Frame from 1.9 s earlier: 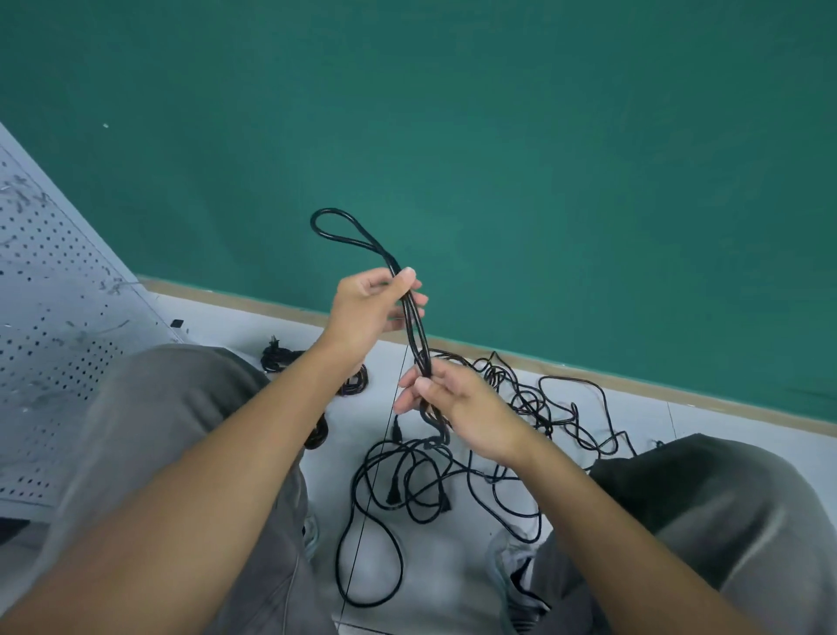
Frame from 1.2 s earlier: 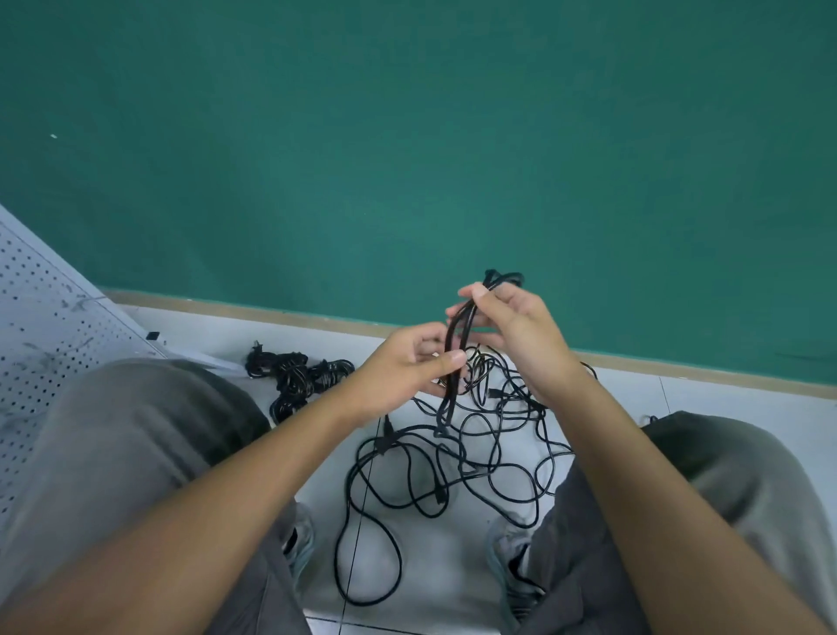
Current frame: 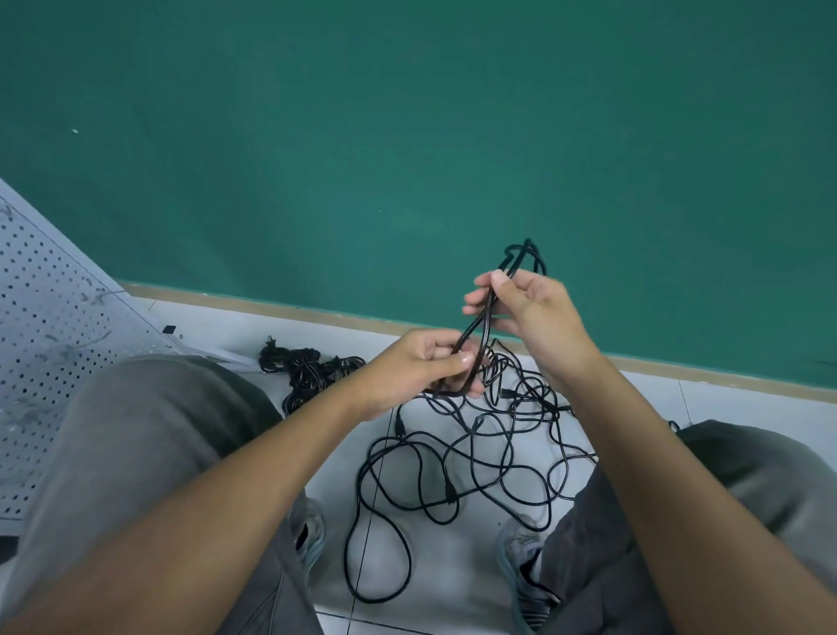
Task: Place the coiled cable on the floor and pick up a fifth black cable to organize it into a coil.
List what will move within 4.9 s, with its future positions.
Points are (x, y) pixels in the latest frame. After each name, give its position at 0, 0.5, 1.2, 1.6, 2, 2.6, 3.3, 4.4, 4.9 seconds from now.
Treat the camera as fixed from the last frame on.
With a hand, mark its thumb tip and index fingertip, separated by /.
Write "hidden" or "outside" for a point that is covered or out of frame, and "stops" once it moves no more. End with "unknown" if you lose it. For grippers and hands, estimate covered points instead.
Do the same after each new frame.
black power cable: (481, 323) (455, 326) (399, 343) (446, 289) (448, 246) (437, 320) (375, 283) (396, 289) (459, 329)
left hand: (470, 350)/(481, 359) (454, 353)/(463, 349) (429, 292)/(457, 321) (437, 282)/(464, 321) (432, 317)/(454, 323) (456, 318)/(465, 338) (359, 232)/(381, 267) (405, 257)/(408, 306) (435, 292)/(468, 354)
right hand: (495, 276)/(475, 287) (475, 303)/(478, 296) (488, 299)/(487, 276) (469, 315)/(463, 317) (482, 302)/(479, 303) (472, 296)/(462, 308) (363, 388)/(360, 365) (445, 346)/(443, 348) (480, 307)/(480, 311)

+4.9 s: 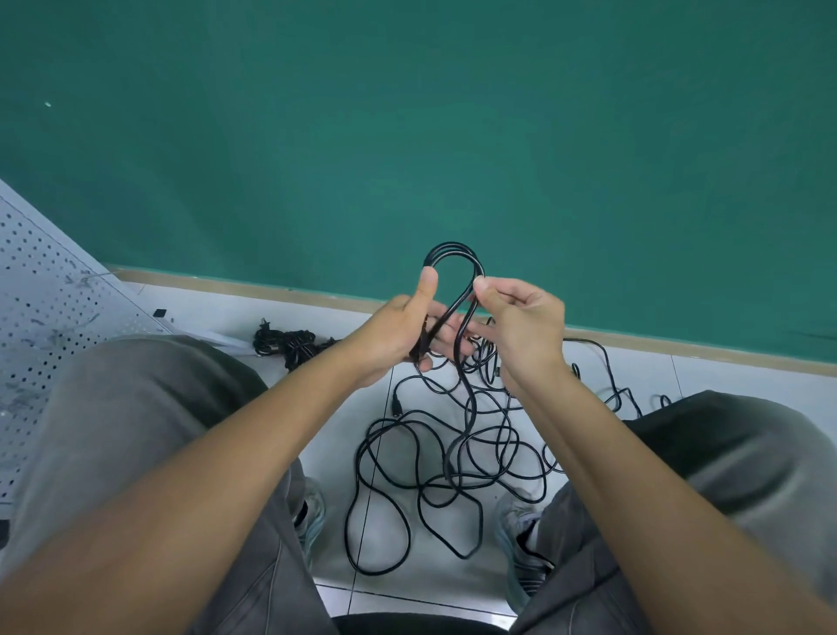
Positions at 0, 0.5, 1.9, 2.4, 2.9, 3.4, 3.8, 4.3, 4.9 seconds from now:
black power cable: (455, 304) (466, 334) (379, 262) (414, 280) (433, 293) (443, 307) (375, 265) (412, 275) (422, 284)
left hand: (430, 266)/(465, 330) (458, 276)/(484, 365) (394, 254)/(392, 280) (447, 301)/(441, 306) (457, 298)/(468, 313) (473, 302)/(465, 334) (384, 221)/(393, 258) (426, 260)/(422, 319) (462, 286)/(445, 313)
right hand: (476, 281)/(476, 286) (500, 243)/(457, 254) (430, 320)/(420, 324) (453, 306)/(456, 302) (477, 281)/(479, 274) (473, 264)/(486, 252) (437, 289)/(399, 330) (445, 317)/(433, 313) (470, 293)/(478, 291)

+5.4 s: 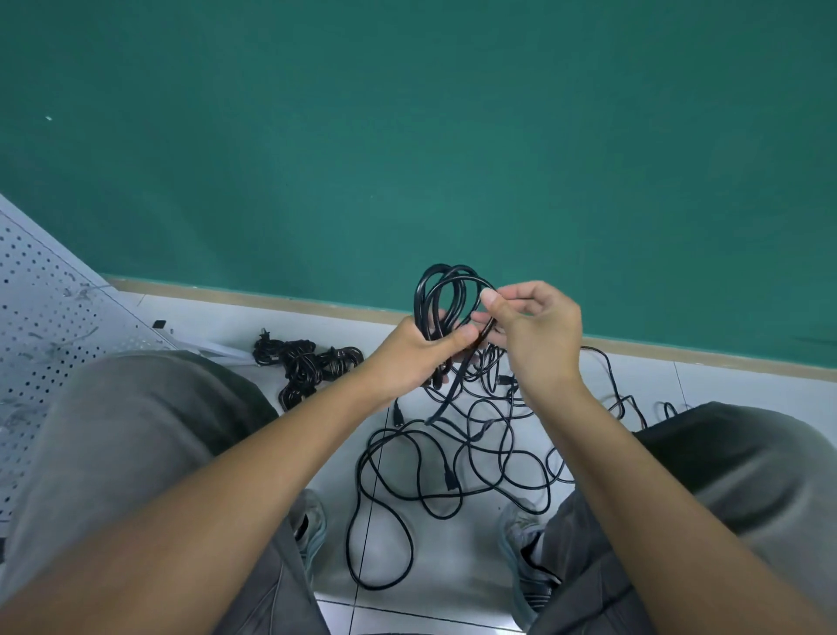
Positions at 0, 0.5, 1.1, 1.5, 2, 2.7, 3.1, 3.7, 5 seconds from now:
black power cable: (445, 317) (453, 334) (448, 323) (373, 268) (410, 279) (402, 280) (444, 307) (413, 296) (423, 298)
left hand: (473, 322)/(484, 320) (490, 351)/(486, 361) (483, 328)/(488, 345) (403, 247)/(401, 277) (435, 277)/(425, 327) (451, 306)/(442, 311) (481, 334)/(466, 333) (446, 291)/(443, 316) (463, 327)/(454, 335)
right hand: (487, 291)/(497, 297) (476, 286)/(498, 307) (478, 280)/(490, 310) (428, 320)/(401, 361) (452, 327)/(443, 324) (464, 319)/(472, 321) (488, 280)/(490, 283) (475, 284)/(448, 303) (462, 311)/(469, 310)

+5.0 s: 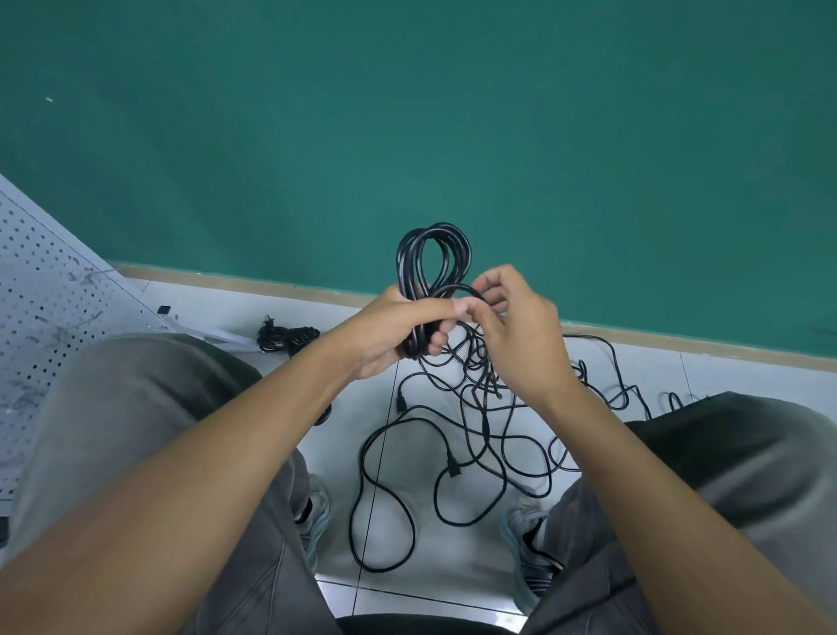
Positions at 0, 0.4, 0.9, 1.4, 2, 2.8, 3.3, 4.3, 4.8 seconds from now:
black power cable: (428, 283) (434, 290) (450, 304) (411, 278) (392, 267) (421, 281) (442, 300) (381, 262) (384, 266)
left hand: (468, 313)/(459, 320) (476, 312)/(453, 325) (483, 338)/(476, 339) (450, 288)/(443, 304) (420, 262)/(410, 293) (471, 307)/(460, 314) (477, 314)/(479, 315) (414, 257)/(409, 275) (422, 255)/(405, 287)
right hand: (467, 296)/(475, 295) (486, 284)/(488, 285) (485, 279)/(487, 281) (471, 281)/(433, 319) (430, 361)/(416, 351) (467, 316)/(469, 315) (485, 289)/(490, 286) (440, 301)/(408, 335) (438, 356)/(413, 350)

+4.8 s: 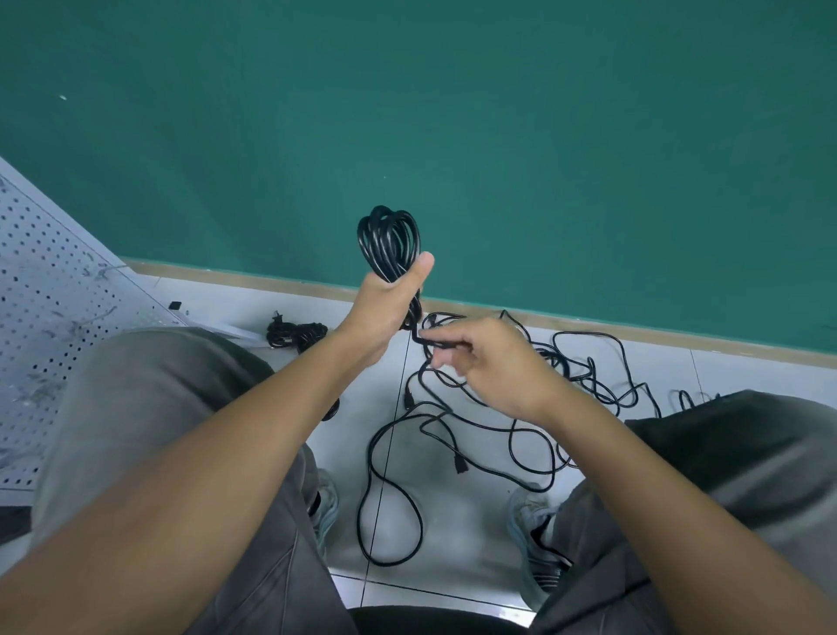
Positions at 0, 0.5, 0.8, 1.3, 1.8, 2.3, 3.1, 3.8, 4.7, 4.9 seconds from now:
black power cable: (394, 261) (447, 288) (430, 276) (432, 282) (409, 268) (422, 272) (458, 295) (448, 297) (412, 272) (379, 259)
left hand: (431, 250)/(415, 282) (488, 313)/(485, 327) (459, 313)/(462, 319) (470, 306)/(453, 321) (444, 288)/(435, 301) (458, 288)/(445, 307) (490, 310)/(507, 308) (476, 314)/(492, 314) (452, 272)/(447, 293) (416, 252)/(410, 271)
right hand: (447, 351)/(423, 345) (469, 301)/(488, 301) (468, 306)/(471, 309) (501, 282)/(496, 287) (492, 295)/(496, 297) (520, 275)/(521, 278) (511, 261)/(503, 265) (495, 251)/(464, 259) (456, 284)/(427, 300) (428, 318)/(416, 350)

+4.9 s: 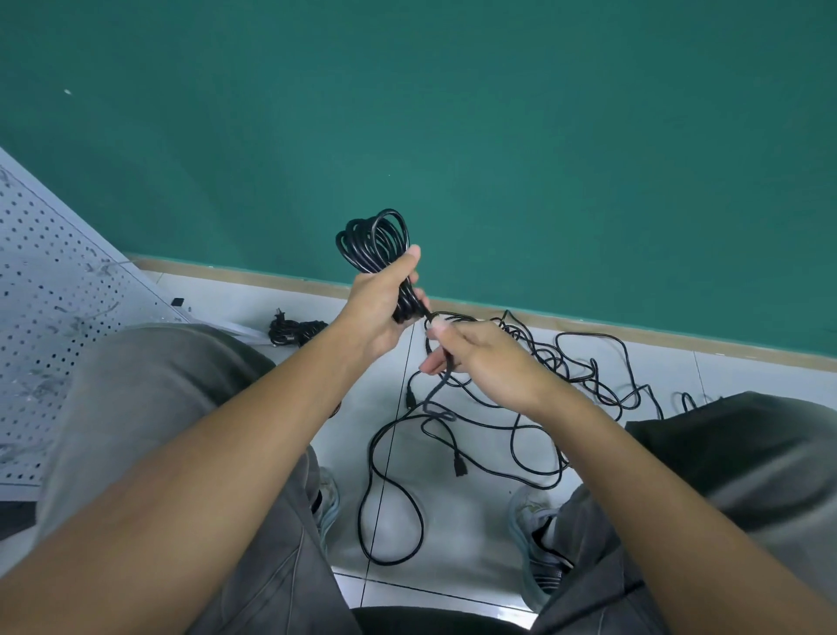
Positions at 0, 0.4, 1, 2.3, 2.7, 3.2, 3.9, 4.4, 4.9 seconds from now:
black power cable: (385, 258) (423, 270) (429, 267) (460, 299) (393, 256) (411, 266) (454, 293) (438, 270) (463, 296)
left hand: (422, 251)/(415, 270) (456, 276)/(442, 294) (471, 300)/(465, 300) (500, 314)/(495, 332) (433, 241)/(427, 265) (447, 258)/(428, 289) (490, 312)/(488, 320) (474, 290)/(462, 305) (499, 302)/(509, 315)
right hand: (434, 318)/(421, 349) (474, 321)/(465, 318) (477, 323)/(482, 321) (504, 271)/(501, 269) (453, 306)/(424, 325) (458, 336)/(434, 329) (483, 298)/(498, 285) (509, 298)/(507, 302) (513, 273)/(515, 275)

